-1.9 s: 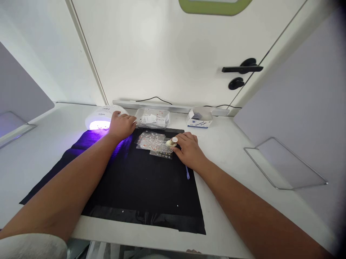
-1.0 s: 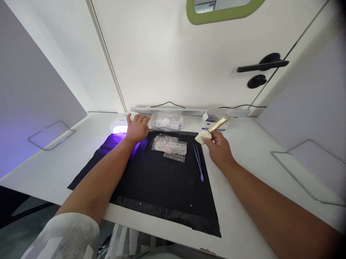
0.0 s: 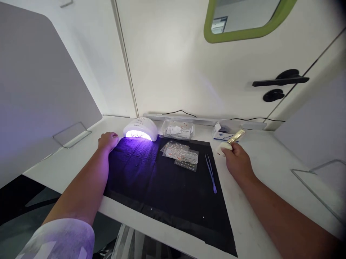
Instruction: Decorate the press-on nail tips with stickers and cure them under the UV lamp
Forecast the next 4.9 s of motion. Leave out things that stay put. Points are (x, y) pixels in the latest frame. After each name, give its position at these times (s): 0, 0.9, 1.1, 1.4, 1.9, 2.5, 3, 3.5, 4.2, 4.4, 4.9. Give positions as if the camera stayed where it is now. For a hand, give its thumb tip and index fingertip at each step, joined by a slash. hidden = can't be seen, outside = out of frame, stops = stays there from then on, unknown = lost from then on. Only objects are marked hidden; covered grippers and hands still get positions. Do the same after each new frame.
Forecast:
cream nail polish bottle with gold cap: (230, 142) (229, 144) (228, 145) (228, 145) (226, 145) (224, 146) (223, 146) (224, 145) (222, 144) stops

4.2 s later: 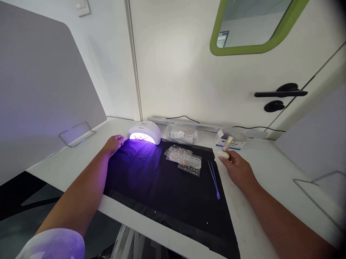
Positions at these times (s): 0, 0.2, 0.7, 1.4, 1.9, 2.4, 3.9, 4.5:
cream nail polish bottle with gold cap: (225, 150) (224, 150) (224, 151) (225, 150) (222, 150) (210, 157) (194, 177) (196, 178)
right hand: (220, 156)/(219, 153) (220, 156)/(218, 153) (220, 156)/(219, 153) (220, 156)/(219, 154) (219, 156)/(218, 152) (209, 162)/(207, 157) (200, 183)/(192, 175) (202, 184)/(199, 183)

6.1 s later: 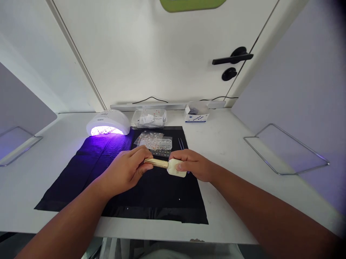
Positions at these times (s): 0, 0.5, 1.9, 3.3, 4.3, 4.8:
cream nail polish bottle with gold cap: (169, 165) (173, 168) (163, 168) (166, 180) (161, 172) (166, 172)
left hand: (152, 163)/(151, 162) (153, 168)/(153, 163) (152, 156)/(151, 163) (148, 171)/(146, 178) (157, 173)/(160, 167) (158, 174)/(157, 168)
right hand: (174, 168)/(174, 171) (176, 164)/(175, 173) (166, 171)/(168, 173) (169, 174)/(170, 187) (162, 177)/(165, 180) (163, 175)/(167, 176)

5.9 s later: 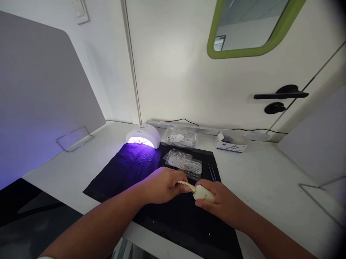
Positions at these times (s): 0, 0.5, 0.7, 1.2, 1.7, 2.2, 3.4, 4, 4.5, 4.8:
cream nail polish bottle with gold cap: (197, 191) (197, 189) (200, 182) (202, 179) (202, 184) (205, 189) (202, 189) (202, 187) (195, 191) (193, 194)
left hand: (191, 188)/(186, 189) (192, 188)/(190, 184) (189, 185)/(190, 163) (185, 177)/(186, 155) (186, 177)/(189, 171) (189, 185)/(188, 182) (188, 183)/(185, 182) (188, 181)/(188, 177) (191, 186)/(194, 180) (195, 192)/(198, 188)
right hand: (192, 200)/(199, 199) (194, 197)/(200, 198) (198, 184)/(197, 188) (204, 185)/(200, 184) (205, 190)/(200, 188) (204, 188)/(206, 196) (200, 200)/(203, 197) (200, 195)/(202, 195) (194, 201)/(192, 198) (192, 204)/(192, 202)

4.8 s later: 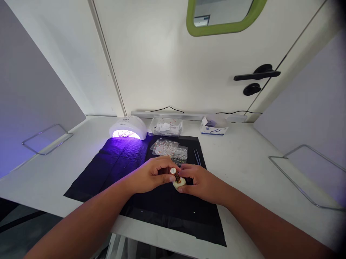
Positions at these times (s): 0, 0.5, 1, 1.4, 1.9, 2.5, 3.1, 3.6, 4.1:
cream nail polish bottle with gold cap: (177, 180) (179, 182) (180, 182) (180, 181) (180, 181) (179, 180) (180, 171) (181, 169) (182, 167)
left hand: (178, 178)/(181, 174) (180, 184)/(182, 182) (181, 185)/(183, 184) (182, 184)/(182, 183) (181, 185)/(182, 183) (181, 184)/(182, 182) (177, 169)/(177, 167) (174, 164)/(171, 163) (167, 154)/(163, 155)
right hand: (178, 189)/(178, 187) (177, 190)/(181, 189) (178, 190)/(182, 188) (178, 190)/(182, 188) (178, 189)/(182, 188) (178, 188)/(182, 187) (181, 175)/(185, 179) (182, 173)/(183, 176) (183, 171)/(183, 173)

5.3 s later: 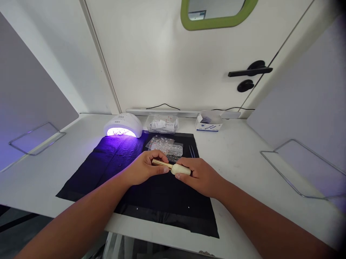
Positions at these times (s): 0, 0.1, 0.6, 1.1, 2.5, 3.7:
cream nail polish bottle with gold cap: (174, 168) (173, 167) (175, 163) (177, 163) (180, 163) (176, 167)
left hand: (170, 170)/(166, 165) (170, 168)/(166, 165) (163, 154)/(161, 158) (159, 152)/(158, 156) (162, 157)/(161, 153) (167, 168)/(168, 163)
right hand: (176, 173)/(181, 176) (176, 172)/(182, 175) (177, 169)/(179, 167) (179, 168)/(180, 167) (180, 164)/(182, 170) (177, 166)/(178, 172)

